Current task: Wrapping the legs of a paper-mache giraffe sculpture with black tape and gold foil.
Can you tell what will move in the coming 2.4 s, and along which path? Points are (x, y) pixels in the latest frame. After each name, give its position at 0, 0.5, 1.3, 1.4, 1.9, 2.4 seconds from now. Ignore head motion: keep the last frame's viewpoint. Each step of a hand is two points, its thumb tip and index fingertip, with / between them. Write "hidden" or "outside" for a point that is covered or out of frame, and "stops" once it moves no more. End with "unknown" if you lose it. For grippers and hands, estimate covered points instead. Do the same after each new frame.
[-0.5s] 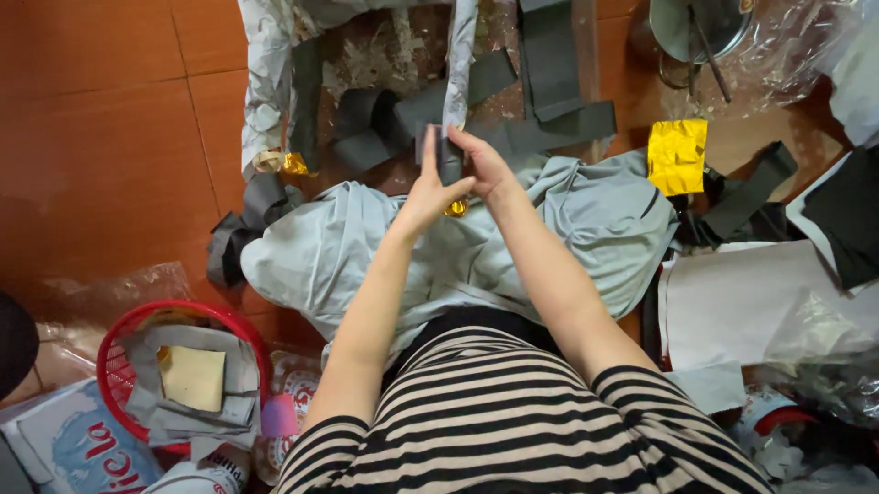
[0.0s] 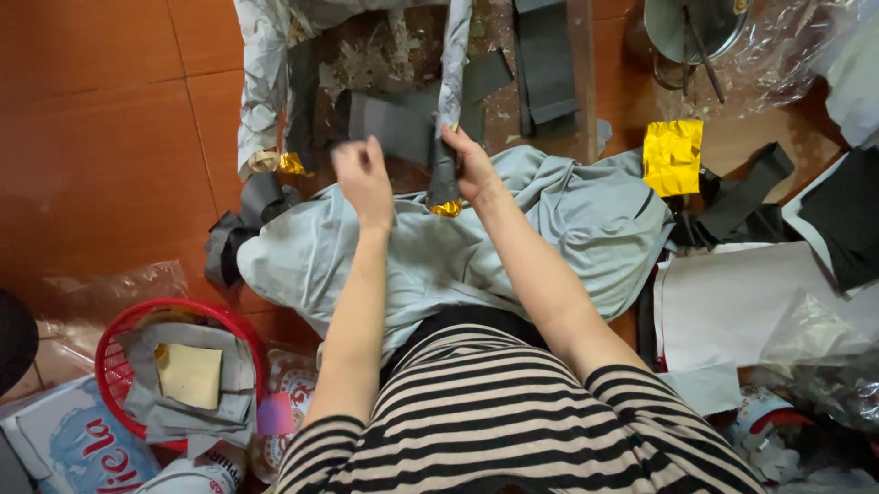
long black paper tape strip: (390, 128) (375, 67) (516, 124) (524, 117) (504, 138) (356, 88)
left hand: (378, 145)/(376, 151) (415, 81)/(401, 82) (456, 150)/(424, 109) (456, 151)/(423, 108) (462, 168)/(429, 116) (409, 72)/(368, 16)
right hand: (444, 125)/(435, 113) (424, 147)/(459, 105) (577, 114)/(564, 136) (594, 128)/(569, 150) (443, 101)/(433, 122) (442, 133)/(459, 102)

